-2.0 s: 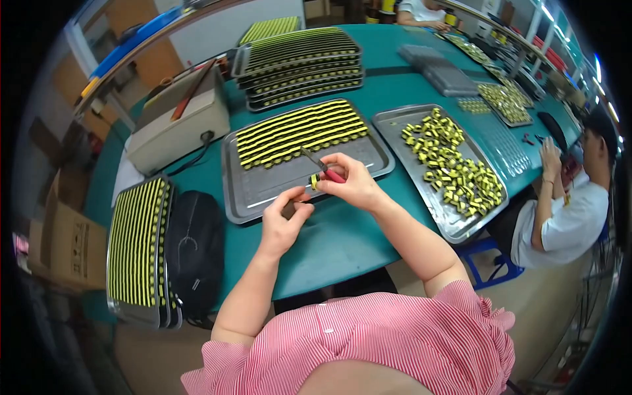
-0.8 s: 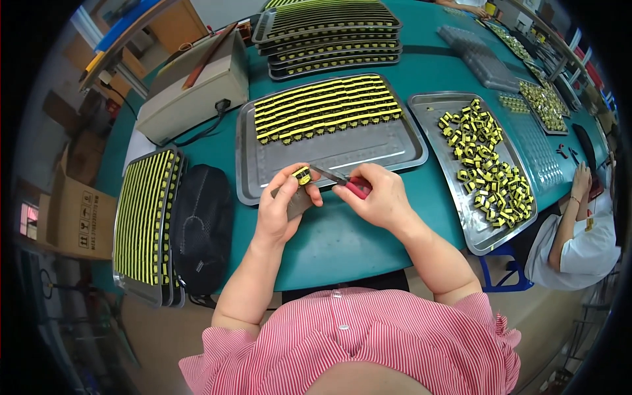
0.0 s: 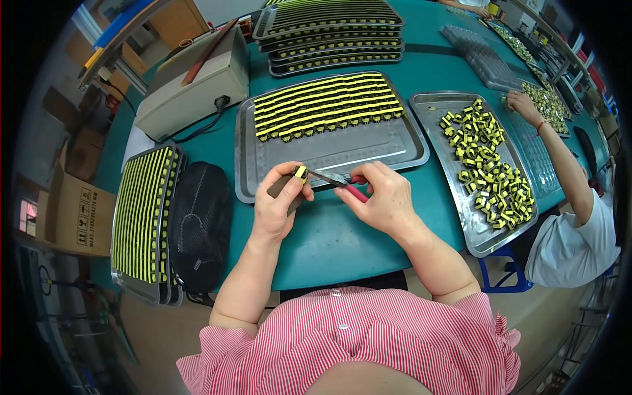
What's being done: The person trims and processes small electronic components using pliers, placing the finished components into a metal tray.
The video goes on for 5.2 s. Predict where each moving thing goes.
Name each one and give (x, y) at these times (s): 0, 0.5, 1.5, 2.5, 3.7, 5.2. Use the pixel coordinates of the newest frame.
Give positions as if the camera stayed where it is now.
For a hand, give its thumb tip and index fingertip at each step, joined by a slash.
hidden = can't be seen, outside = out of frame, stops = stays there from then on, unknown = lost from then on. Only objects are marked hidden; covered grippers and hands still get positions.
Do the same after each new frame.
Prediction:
flat gray-brown metal block: (283, 189) (281, 188) (285, 188) (286, 188) (297, 198) (290, 189)

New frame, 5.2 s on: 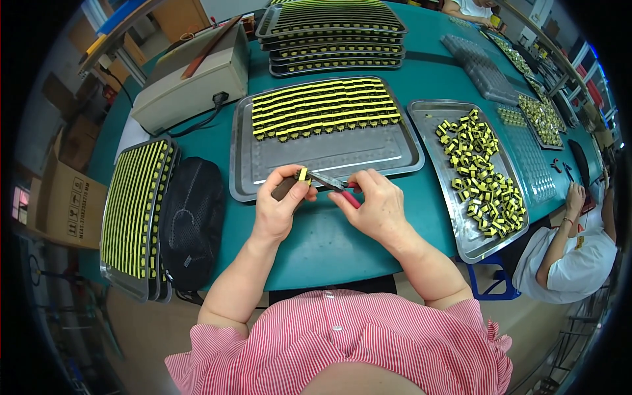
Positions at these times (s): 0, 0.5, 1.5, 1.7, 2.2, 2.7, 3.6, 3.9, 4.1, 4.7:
right hand: (337, 196)/(354, 185) (336, 193)/(353, 185) (340, 192)/(352, 181) (339, 192)/(352, 180) (343, 192)/(355, 180) (343, 194)/(357, 185) (340, 195)/(350, 183) (341, 192)/(352, 179) (341, 191)/(352, 178) (348, 190)/(358, 181)

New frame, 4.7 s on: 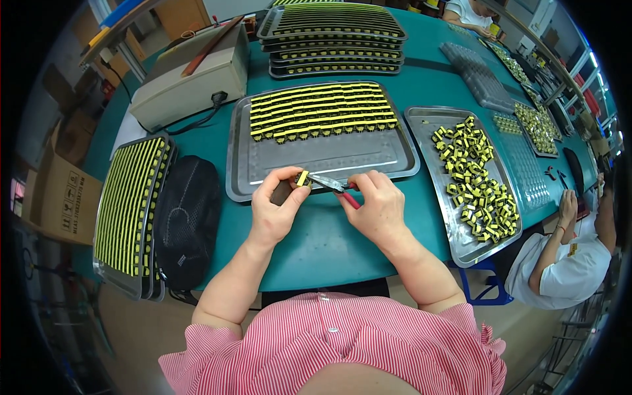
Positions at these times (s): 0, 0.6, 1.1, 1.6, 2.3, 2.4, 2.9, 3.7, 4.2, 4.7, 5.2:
red-handled needle-nose pliers: (342, 188) (343, 182) (346, 181) (335, 205) (324, 226) (323, 230) (320, 241) (322, 241) (321, 242) (325, 228) (343, 176)
flat gray-brown metal block: (282, 193) (285, 192) (301, 201) (297, 208) (299, 212) (300, 213) (301, 217) (302, 219) (304, 221) (297, 211) (297, 200)
small yellow and black transformer: (303, 179) (306, 180) (324, 193) (310, 207) (302, 212) (302, 213) (298, 219) (296, 221) (294, 222) (311, 211) (322, 191)
left hand: (304, 190)/(300, 172) (307, 188)/(305, 170) (321, 203)/(323, 181) (266, 170)/(310, 176) (271, 179)/(313, 174) (273, 184)/(316, 173) (269, 185)/(324, 176) (271, 183)/(328, 177) (279, 185)/(331, 179) (285, 176)/(310, 174) (323, 202)/(324, 179)
right hand: (344, 193)/(353, 185) (334, 191)/(336, 181) (338, 187)/(324, 195) (320, 219)/(324, 197) (329, 220)/(321, 206) (331, 219)/(322, 209) (328, 227)/(318, 215) (329, 224)/(317, 214) (329, 226)/(317, 216) (336, 220)/(327, 206) (335, 187)/(321, 181)

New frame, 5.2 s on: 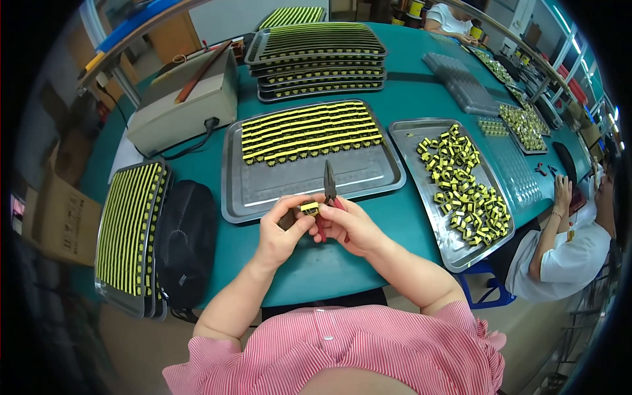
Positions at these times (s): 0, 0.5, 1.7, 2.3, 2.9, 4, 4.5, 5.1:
red-handled needle-nose pliers: (331, 195) (347, 178) (347, 173) (355, 161) (418, 142) (306, 208) (317, 201) (327, 191)
flat gray-brown metal block: (288, 219) (253, 187) hidden hidden (300, 219) hidden (289, 217) (289, 214)
small yellow and black transformer: (310, 209) (266, 179) (257, 164) stops
left hand: (313, 220)/(313, 198) (272, 183)/(267, 171) (256, 166)/(252, 155) (299, 200)/(297, 199) (312, 215)/(310, 209) (305, 207)/(307, 203) stops
right hand: (324, 205)/(310, 200) (335, 184)/(329, 181) (333, 182)/(329, 178) (347, 166)/(350, 162) (423, 152)/(428, 148) (307, 216)/(302, 189) (314, 214)/(316, 191) (315, 201)/(320, 191)

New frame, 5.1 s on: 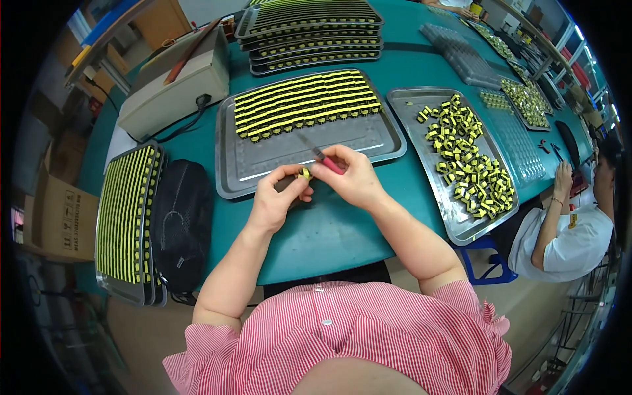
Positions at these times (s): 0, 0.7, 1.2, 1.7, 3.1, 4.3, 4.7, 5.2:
red-handled needle-nose pliers: (325, 160) (319, 171) (322, 172) (324, 170) (328, 173) (322, 174) (328, 162) (326, 162)
flat gray-brown metal block: (286, 186) (282, 194) (283, 194) (272, 187) (263, 178) (274, 180) (283, 182) (286, 186)
small yellow and black transformer: (305, 174) (289, 169) (292, 170) (284, 165) (282, 165) (293, 168) (304, 174) (307, 179)
left hand: (302, 178)/(305, 169) (278, 166)/(300, 166) (281, 171)/(300, 162) (276, 171)/(284, 153) (284, 175)/(282, 157) (287, 171)/(291, 157) (299, 181)/(303, 161) (304, 186)/(309, 162)
right hand: (313, 171)/(318, 160) (316, 178)/(330, 171) (317, 179)/(330, 170) (320, 177)/(333, 167) (326, 178)/(339, 169) (316, 180)/(326, 176) (320, 167)/(307, 174) (320, 172)/(309, 179)

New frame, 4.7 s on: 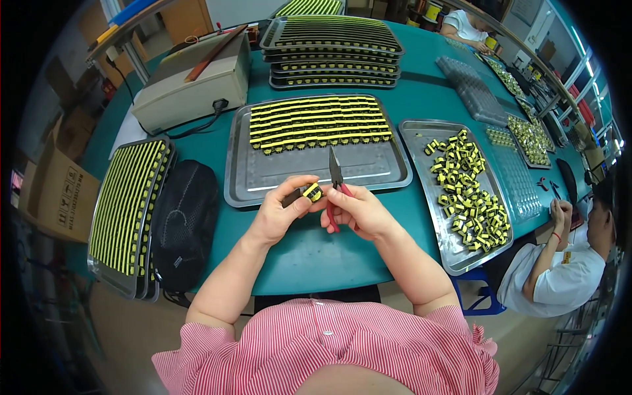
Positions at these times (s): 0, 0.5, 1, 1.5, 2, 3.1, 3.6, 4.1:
red-handled needle-nose pliers: (338, 184) (337, 184) (340, 184) (333, 191) (335, 193) (339, 183) (336, 196) (323, 217)
flat gray-brown metal block: (292, 197) (295, 202) (288, 196) (275, 191) (276, 195) (296, 201) (294, 211) (295, 213)
small yellow and black transformer: (313, 193) (316, 198) (310, 191) (294, 181) (294, 183) (317, 194) (315, 205) (308, 208)
left hand: (309, 199)/(314, 180) (313, 204)/(320, 182) (305, 199)/(311, 179) (293, 188)/(294, 168) (298, 192)/(296, 175) (311, 201)/(317, 183) (268, 173)/(309, 176) (265, 177)/(310, 176)
right hand: (330, 188)/(316, 192) (330, 192)/(318, 198) (326, 194)/(331, 187) (332, 196)/(341, 182) (335, 197)/(344, 187) (332, 191)/(317, 197) (319, 215)/(320, 194) (320, 222)/(317, 206)

